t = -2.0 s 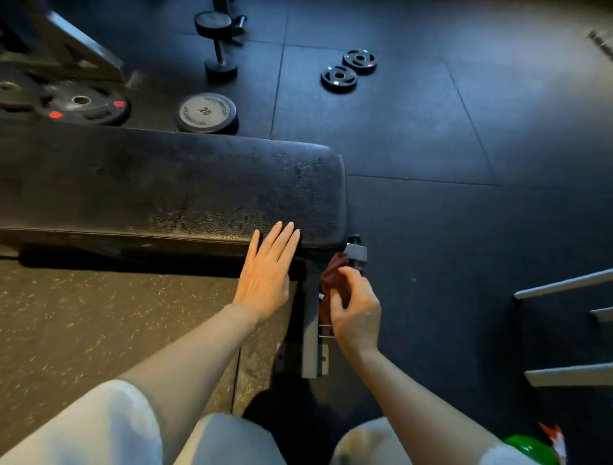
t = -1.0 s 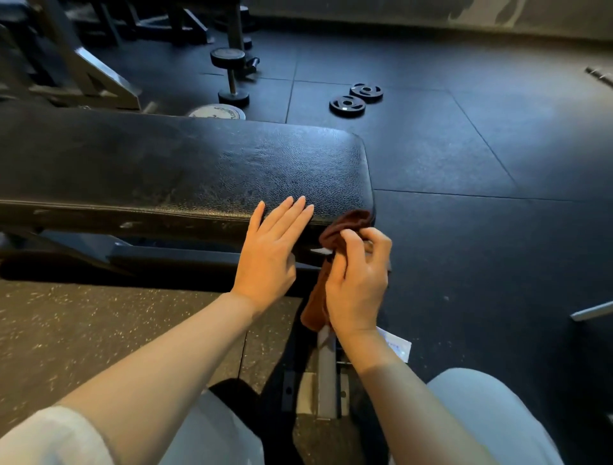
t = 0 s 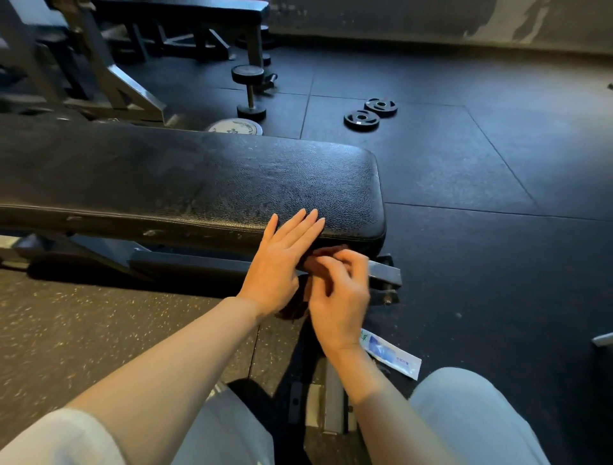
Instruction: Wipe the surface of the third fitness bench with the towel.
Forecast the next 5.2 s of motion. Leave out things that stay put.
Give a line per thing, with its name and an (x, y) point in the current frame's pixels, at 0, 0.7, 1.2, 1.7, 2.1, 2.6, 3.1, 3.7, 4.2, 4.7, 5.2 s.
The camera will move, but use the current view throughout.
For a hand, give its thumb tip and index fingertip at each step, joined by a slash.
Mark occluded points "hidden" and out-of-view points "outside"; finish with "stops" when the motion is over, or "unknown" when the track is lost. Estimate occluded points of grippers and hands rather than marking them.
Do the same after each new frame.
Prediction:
reddish-brown towel: (311, 268) (290, 251) (239, 249) (256, 277) (277, 300) (302, 255) (275, 243) (288, 252) (259, 263) (254, 263) (252, 281)
left hand: (286, 263)/(320, 217) (207, 269)/(219, 209) (213, 270)/(219, 210) (216, 262)/(215, 212) (256, 275)/(261, 266) (293, 257)/(286, 247) (273, 245)/(267, 243) (303, 253)/(297, 251) (274, 267)/(268, 253) (252, 264)/(241, 250) (228, 265)/(214, 260)
right hand: (325, 272)/(323, 260) (289, 258)/(287, 247) (245, 258)/(239, 249) (270, 270)/(264, 255) (297, 280)/(286, 251) (345, 255)/(334, 215) (342, 256)/(333, 215) (341, 253)/(334, 215) (275, 204)/(271, 182) (257, 196)/(266, 172) (255, 196)/(257, 168)

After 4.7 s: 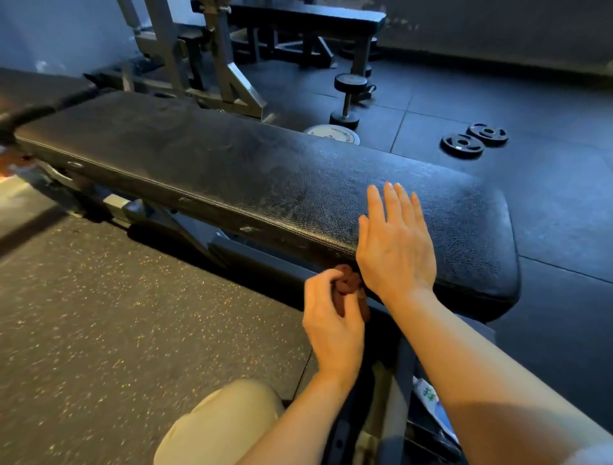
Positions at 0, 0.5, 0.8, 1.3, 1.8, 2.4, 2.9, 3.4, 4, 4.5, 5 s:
reddish-brown towel: (348, 288) (341, 307) (358, 282) (368, 297) (329, 285) (322, 277) (327, 305) (292, 288) (249, 247) (236, 235) (237, 230)
left hand: (344, 288)/(338, 271) (318, 282)/(307, 274) (358, 286)/(354, 268) (353, 293)/(347, 274) (314, 272)/(299, 261) (320, 272)/(312, 261) (310, 285)/(301, 276) (257, 252)/(243, 243) (236, 238)/(225, 225) (228, 229)/(225, 221) (251, 228)/(241, 223)
right hand: (367, 216)/(379, 190) (364, 215)/(372, 184) (379, 222)/(379, 182) (377, 219)/(374, 185) (371, 221)/(365, 188) (359, 233)/(354, 204) (328, 209)/(329, 200) (321, 199)/(325, 204) stops

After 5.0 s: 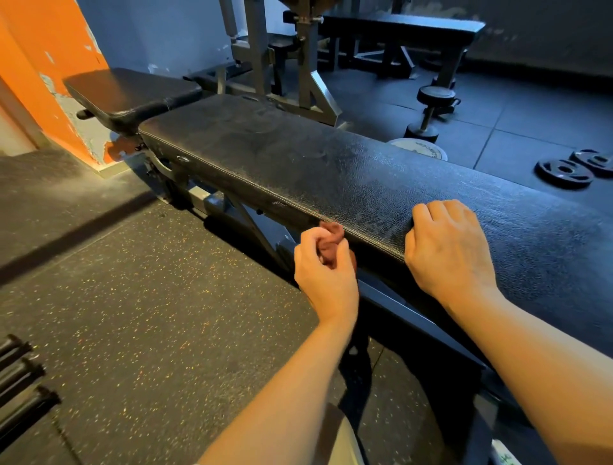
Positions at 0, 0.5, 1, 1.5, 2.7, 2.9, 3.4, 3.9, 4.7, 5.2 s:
reddish-brown towel: (330, 244) (344, 253) (352, 265) (332, 290) (332, 250) (310, 245) (293, 218) (285, 214) (257, 214) (274, 203)
left hand: (343, 243)/(337, 237) (340, 246)/(336, 237) (341, 242)/(337, 233) (316, 261)/(315, 256) (327, 251)/(324, 238) (315, 250)/(310, 240) (298, 215)/(294, 204) (288, 212)/(285, 197) (262, 210)/(254, 206) (283, 190)/(276, 178)
right hand: (423, 225)/(428, 229) (421, 226)/(427, 232) (422, 226)/(427, 234) (421, 227)/(428, 235) (411, 220)/(419, 234) (412, 219)/(419, 234) (415, 228)/(423, 240) (301, 213)/(302, 176) (302, 210)/(302, 175) (299, 208)/(302, 178)

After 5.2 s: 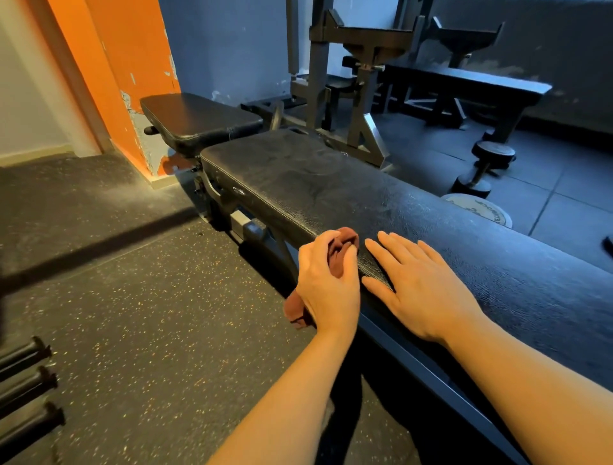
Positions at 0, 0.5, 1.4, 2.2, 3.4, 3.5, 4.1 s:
reddish-brown towel: (333, 259) (325, 279) (361, 320) (350, 295) (298, 245) (295, 241) (284, 229)
left hand: (346, 246)/(341, 233) (332, 279)/(327, 256) (347, 278)/(345, 270) (347, 275)/(346, 269) (295, 249)/(291, 220) (288, 242)/(285, 217) (280, 234)/(277, 216)
right hand: (364, 273)/(366, 234) (362, 273)/(366, 233) (365, 276)/(366, 236) (364, 277)/(368, 238) (333, 224)/(332, 200) stops

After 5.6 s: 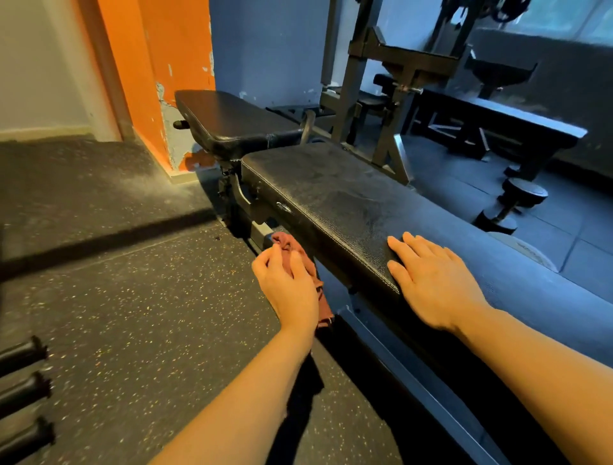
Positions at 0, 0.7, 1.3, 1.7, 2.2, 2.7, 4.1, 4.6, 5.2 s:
reddish-brown towel: (303, 268) (305, 244) (313, 277) (299, 235) (297, 231) (293, 233) (273, 209) (285, 215) (295, 235)
left hand: (290, 254)/(285, 246) (315, 244)/(313, 242) (295, 237)/(290, 235) (293, 228)/(292, 225) (293, 227)/(291, 219) (286, 209)/(283, 206) (283, 216)/(279, 205) (283, 201)/(280, 194) (285, 213)/(281, 213)
right hand: (392, 259)/(389, 242) (311, 217)/(313, 191) (314, 213)/(310, 192) stops

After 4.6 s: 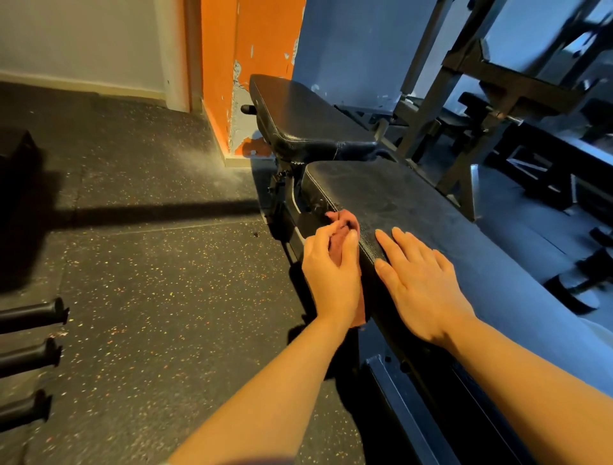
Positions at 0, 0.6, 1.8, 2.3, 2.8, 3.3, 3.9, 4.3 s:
reddish-brown towel: (345, 251) (350, 278) (331, 237) (348, 263) (382, 345) (349, 277) (303, 195) (304, 203)
left hand: (347, 235)/(345, 224) (345, 248)/(340, 248) (331, 223)/(321, 213) (351, 254)/(346, 247) (379, 330)/(373, 309) (344, 258)/(340, 239) (306, 186)/(302, 170) (308, 190)/(302, 177)
right hand: (381, 258)/(379, 227) (380, 257)/(378, 226) (380, 255)/(378, 225) (380, 254)/(376, 223) (479, 274)/(473, 280) (347, 227)/(353, 200) (340, 195)/(346, 173) (342, 195)/(344, 173)

